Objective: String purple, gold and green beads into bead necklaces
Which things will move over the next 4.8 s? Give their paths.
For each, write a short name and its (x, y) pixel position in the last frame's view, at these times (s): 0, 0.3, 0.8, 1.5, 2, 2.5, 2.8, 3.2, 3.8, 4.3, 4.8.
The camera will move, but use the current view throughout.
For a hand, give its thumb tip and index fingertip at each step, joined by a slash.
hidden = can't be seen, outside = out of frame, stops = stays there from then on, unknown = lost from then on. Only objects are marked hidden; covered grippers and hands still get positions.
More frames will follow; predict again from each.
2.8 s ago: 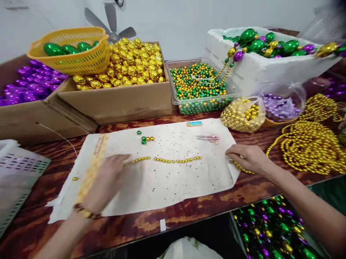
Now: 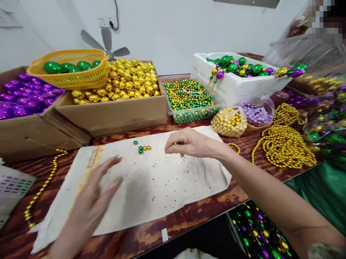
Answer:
pink thread snips: (202, 145) (202, 145) (200, 143) (207, 144) (195, 161) (191, 165) (175, 174) (150, 194) (185, 149) (202, 141) (205, 142)
left hand: (131, 173)/(130, 152) (166, 151)/(169, 149) (156, 171)/(155, 162) (179, 171)/(182, 173) (180, 173)/(182, 174) (160, 205)/(162, 205) (123, 212)/(123, 214) (117, 214)/(117, 219) unknown
right hand: (169, 150)/(168, 156) (191, 132)/(188, 134) (200, 144)/(201, 141) (209, 147)/(207, 144) (199, 162)/(198, 162) (193, 167)/(190, 165) (178, 178)/(175, 176) (157, 190)/(156, 192) (186, 150)/(184, 143) (202, 142)/(203, 141) (144, 191)/(141, 195)

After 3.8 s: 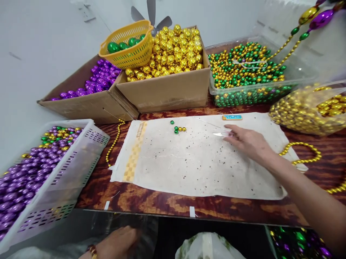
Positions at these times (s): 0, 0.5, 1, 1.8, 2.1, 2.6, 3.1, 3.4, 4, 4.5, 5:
pink thread snips: (226, 135) (250, 129) (254, 130) stops
long thin beading needle: (214, 125) (214, 125) (214, 125) (214, 125) (214, 124) (221, 109) (200, 179) (199, 182) (201, 180) stops
right hand: (226, 137)/(225, 128) (251, 131)/(252, 129) (177, 166)/(175, 168) (218, 149)/(219, 152) (255, 159)/(252, 162) (243, 150)/(242, 154) (220, 163)/(220, 169) (215, 169)/(215, 174) stops

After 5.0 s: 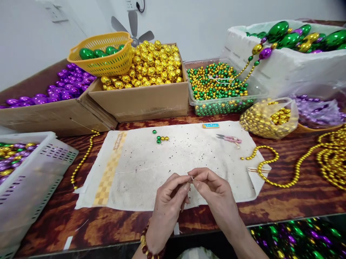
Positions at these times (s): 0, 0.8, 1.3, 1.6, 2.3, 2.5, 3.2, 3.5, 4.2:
pink thread snips: (229, 139) (229, 139) (229, 139) (229, 139) (229, 139) (229, 139) (229, 139) (227, 137) (231, 151)
long thin beading needle: (185, 194) (187, 187) (188, 182) (188, 184) (190, 189) (187, 185) (194, 179) (195, 177) (193, 187)
left hand: (189, 186)/(193, 177) (188, 186)/(195, 177) (183, 190)/(195, 179) (180, 193)/(196, 184) (184, 195)/(198, 186) (183, 192)/(195, 184) (201, 177)/(203, 180) (204, 166)/(206, 169) (203, 177)/(206, 182)
right hand: (195, 180)/(196, 186) (196, 178)/(194, 182) (194, 181)/(192, 184) (195, 178)/(191, 188) (200, 174)/(200, 182) (202, 174)/(197, 175) (205, 167)/(203, 170) (230, 144)/(224, 143) (241, 153)/(232, 152)

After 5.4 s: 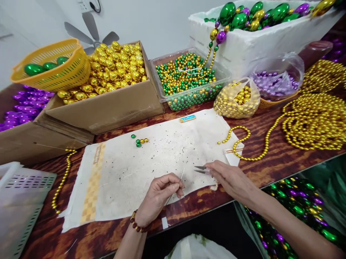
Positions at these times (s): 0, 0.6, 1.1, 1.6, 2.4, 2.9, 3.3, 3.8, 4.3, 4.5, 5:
pink thread snips: (207, 170) (203, 188) (200, 138) (203, 137) stops
long thin beading needle: (174, 191) (183, 189) (167, 190) (163, 181) stops
left hand: (179, 184)/(183, 188) (185, 190)/(190, 193) (169, 174)/(173, 175) (163, 166)/(165, 162) (164, 176)/(167, 169) (164, 180)/(168, 173) (162, 180)/(165, 175) (162, 181)/(165, 177) stops
right hand: (212, 172)/(204, 171) (203, 192)/(201, 199) (200, 141)/(200, 136) (166, 166)/(165, 160) (173, 170)/(172, 176) (172, 176)/(170, 184) (170, 178)/(167, 186) stops

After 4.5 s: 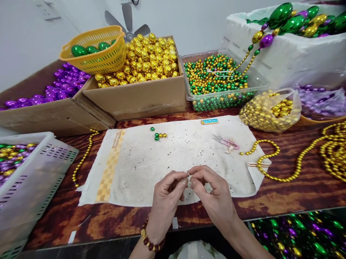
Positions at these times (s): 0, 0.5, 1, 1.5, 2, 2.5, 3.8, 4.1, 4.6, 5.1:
pink thread snips: (225, 142) (225, 142) (225, 142) (225, 142) (225, 142) (228, 141) (238, 200) (230, 193) (226, 190) (218, 186)
long thin beading needle: (185, 181) (186, 181) (185, 182) (185, 181) (213, 191) (194, 190) (199, 200) (197, 200) (188, 197) (183, 200)
left hand: (187, 181)/(189, 178) (186, 180)/(190, 177) (186, 181)/(189, 178) (185, 177)/(187, 176) (219, 190)/(219, 194) (199, 189)/(197, 194) (201, 200)/(202, 203) (198, 200)/(199, 203) (189, 195)/(191, 197) (184, 196)/(186, 198)
right hand: (195, 180)/(193, 187) (195, 180)/(193, 187) (195, 180)/(192, 185) (197, 177)/(194, 182) (246, 162)/(244, 163) (242, 150)/(237, 150) (246, 205)/(242, 201) (236, 193)/(231, 194) (229, 193)/(224, 189) (218, 188)/(216, 189)

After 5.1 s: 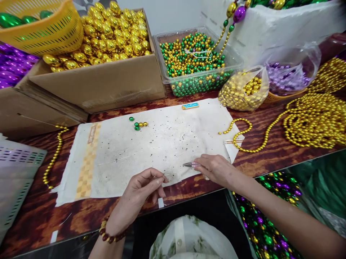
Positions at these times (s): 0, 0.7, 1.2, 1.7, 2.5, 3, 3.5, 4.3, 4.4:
pink thread snips: (196, 165) (212, 124) stops
long thin beading needle: (162, 182) (162, 173) (169, 169) (172, 169) (169, 171) (164, 167) stops
left hand: (162, 179)/(165, 180) (163, 160)/(166, 160) (171, 164)/(174, 165) (173, 168)/(177, 168) (170, 169)/(173, 169) (165, 165)/(169, 160) (164, 167)/(167, 163) (165, 167)/(169, 164) (165, 167)/(169, 165)
right hand: (196, 167)/(195, 169) (196, 143)/(194, 147) (181, 142)/(177, 144) (184, 149)/(179, 151) (185, 148)/(182, 153) (173, 163)/(174, 172) (168, 165)/(170, 175) (169, 165)/(172, 173) (170, 164)/(172, 173)

